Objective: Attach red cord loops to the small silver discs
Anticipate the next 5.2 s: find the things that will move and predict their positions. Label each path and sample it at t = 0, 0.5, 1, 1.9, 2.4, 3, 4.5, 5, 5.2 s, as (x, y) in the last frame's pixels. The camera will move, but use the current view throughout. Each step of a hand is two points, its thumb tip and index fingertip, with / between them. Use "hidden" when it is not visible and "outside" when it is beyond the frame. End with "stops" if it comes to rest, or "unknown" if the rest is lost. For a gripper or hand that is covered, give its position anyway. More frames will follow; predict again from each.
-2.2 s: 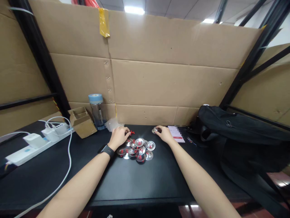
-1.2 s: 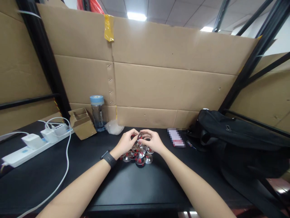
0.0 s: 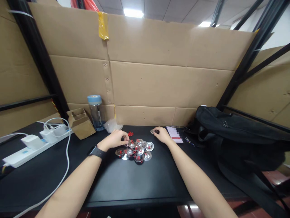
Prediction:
small silver disc: (130, 143) (136, 138) (139, 134) (154, 129) (154, 132) (153, 132) hidden hidden hidden
small silver disc: hidden hidden hidden hidden hidden (131, 145) (140, 131) (139, 133) (139, 134)
left hand: (128, 142)/(128, 142) (134, 135)/(134, 135) (134, 134)/(136, 132) (128, 133)/(127, 135) (134, 142)/(133, 142) (131, 142)/(131, 143) (138, 135)/(138, 132) (137, 135)/(139, 136) (137, 136)/(139, 138)
right hand: (154, 133)/(152, 132) (137, 142)/(137, 131) (139, 138)/(142, 129) (154, 131)/(154, 128) (154, 134)/(152, 132) (155, 134)/(151, 132) (142, 134)/(145, 128) (138, 139)/(137, 129) (139, 140)/(136, 131)

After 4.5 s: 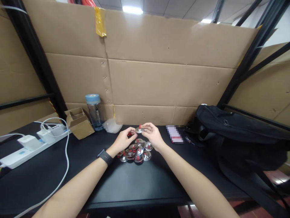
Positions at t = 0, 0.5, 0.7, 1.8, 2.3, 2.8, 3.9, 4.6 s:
small silver disc: (139, 130) (138, 132) (138, 133) (156, 132) (156, 133) hidden hidden hidden
small silver disc: hidden hidden hidden (139, 142) (138, 137) (139, 131) (157, 130) hidden
left hand: (137, 134)/(137, 132) (136, 135)/(139, 135) (136, 136)/(138, 138) (132, 135)/(134, 133) (136, 136)/(137, 137) (133, 131)/(135, 131) (126, 132)/(126, 134) (127, 131)/(128, 133)
right hand: (142, 133)/(144, 127) (138, 138)/(136, 128) (138, 140)/(135, 130) (155, 135)/(154, 134) (140, 143)/(139, 134) (139, 135)/(140, 129) (156, 134)/(156, 131) (147, 144)/(143, 138)

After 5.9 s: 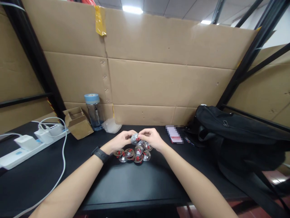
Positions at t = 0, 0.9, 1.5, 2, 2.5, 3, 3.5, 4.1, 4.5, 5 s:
small silver disc: (135, 139) (157, 132) (155, 134) (155, 134) hidden hidden hidden hidden hidden hidden
small silver disc: hidden (139, 150) (139, 151) (139, 148) (136, 134) (143, 133) (156, 130) (156, 133) stops
red cord loop: hidden hidden hidden hidden hidden (132, 132) (123, 138) hidden hidden hidden
left hand: (137, 140)/(139, 140) (127, 131)/(127, 132) (126, 129)/(128, 130) (128, 132)/(131, 133) (137, 135)/(138, 134) (134, 133)/(134, 134) (124, 131)/(125, 133) (121, 137)/(121, 137) (122, 136)/(126, 133) (125, 137)/(127, 138)
right hand: (138, 136)/(138, 136) (158, 130)/(159, 128) (142, 152)/(137, 148) (141, 145)/(139, 147) (139, 133)/(139, 136) (139, 136)/(142, 132) (155, 133)/(155, 130) (154, 135)/(153, 134) (156, 136)/(153, 132) (133, 152)/(132, 152)

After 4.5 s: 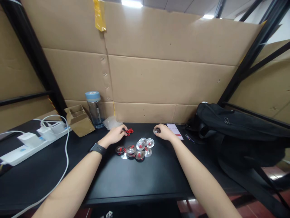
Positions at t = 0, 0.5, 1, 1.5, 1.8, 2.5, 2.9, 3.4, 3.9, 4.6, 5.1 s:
small silver disc: (131, 149) (131, 150) (137, 135) (139, 134) (139, 131) (157, 129) (157, 130) hidden hidden hidden hidden
small silver disc: (141, 145) (141, 145) (141, 145) (141, 145) (141, 145) (141, 145) (141, 145) (141, 131) (147, 129) (157, 131) hidden
red cord loop: hidden hidden hidden hidden hidden hidden (140, 145) (139, 132) (136, 132) hidden hidden
left hand: (123, 133)/(127, 131) (126, 135)/(128, 136) (137, 134)/(139, 133) (140, 136)/(137, 133) (139, 134)/(135, 131) (126, 134)/(125, 134) (140, 143)/(139, 143) (140, 133)/(141, 135) (134, 132)/(135, 134) (134, 139)/(137, 138) (138, 142)/(137, 144)
right hand: (157, 133)/(154, 129) (135, 149)/(134, 149) (141, 132)/(141, 134) (140, 131)/(140, 132) (138, 135)/(140, 130) (155, 131)/(156, 128) (154, 131)/(155, 131) (142, 137)/(141, 129) (145, 134)/(143, 127) (156, 133)/(154, 130) (152, 132)/(149, 128)

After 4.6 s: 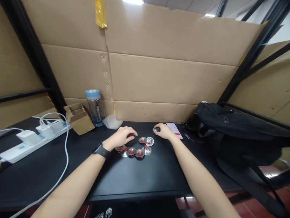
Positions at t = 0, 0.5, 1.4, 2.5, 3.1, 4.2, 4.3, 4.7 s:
small silver disc: (143, 140) (138, 141) (152, 127) hidden hidden hidden hidden hidden
small silver disc: (150, 141) (150, 141) (150, 141) (147, 142) (140, 139) (156, 129) stops
red cord loop: (149, 142) (149, 142) (149, 142) (147, 145) (143, 141) (128, 134) (128, 134) hidden
left hand: (134, 137)/(137, 136) (138, 141)/(137, 143) (131, 131)/(130, 132) (136, 135)/(135, 136) (141, 140)/(141, 141) (126, 131)/(124, 133) (127, 131)/(124, 133) (129, 132)/(127, 134)
right hand: (156, 132)/(154, 129) (151, 131)/(149, 127) (150, 132)/(149, 127) (149, 141)/(147, 141) (143, 138)/(143, 138) (159, 129)/(159, 127) (156, 131)/(155, 129) (146, 149)/(145, 148)

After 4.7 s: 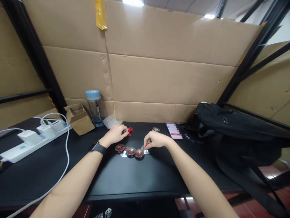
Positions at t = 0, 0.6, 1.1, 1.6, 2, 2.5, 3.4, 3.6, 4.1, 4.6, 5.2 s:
small silver disc: (146, 150) (138, 132) (150, 126) (156, 130) (155, 130) hidden hidden hidden hidden hidden hidden
small silver disc: (131, 151) (131, 151) (131, 151) (131, 151) (131, 151) (136, 153) (148, 127) (156, 126) (156, 129) hidden hidden
small silver disc: (139, 153) (139, 153) (139, 153) (139, 153) (139, 153) (139, 153) (139, 153) (139, 153) (139, 153) (137, 136) (144, 130)
red cord loop: (145, 148) (135, 131) (128, 134) (128, 134) hidden hidden hidden hidden hidden hidden hidden
red cord loop: hidden hidden (131, 153) (131, 153) (131, 153) (136, 152) (132, 129) (128, 133) hidden hidden hidden
red cord loop: hidden hidden (140, 154) (140, 154) (140, 154) (140, 154) (140, 154) (140, 154) (140, 154) (141, 137) (135, 132)
left hand: (128, 132)/(127, 134) (137, 133)/(136, 135) (127, 131)/(127, 133) (128, 131)/(127, 133) (128, 142)/(128, 140) (136, 153)/(138, 152) (130, 128)/(130, 129) (127, 131)/(127, 133) (144, 148)/(144, 147) (139, 136)/(139, 137) (133, 131)/(133, 132)
right hand: (145, 149)/(145, 148) (136, 138)/(138, 131) (147, 129)/(148, 123) (154, 128)/(154, 130) (155, 130)/(154, 129) (148, 133)/(146, 130) (147, 131)/(145, 122) (155, 129)/(154, 124) (154, 131)/(155, 130) (146, 136)/(144, 129) (143, 134)/(141, 127)

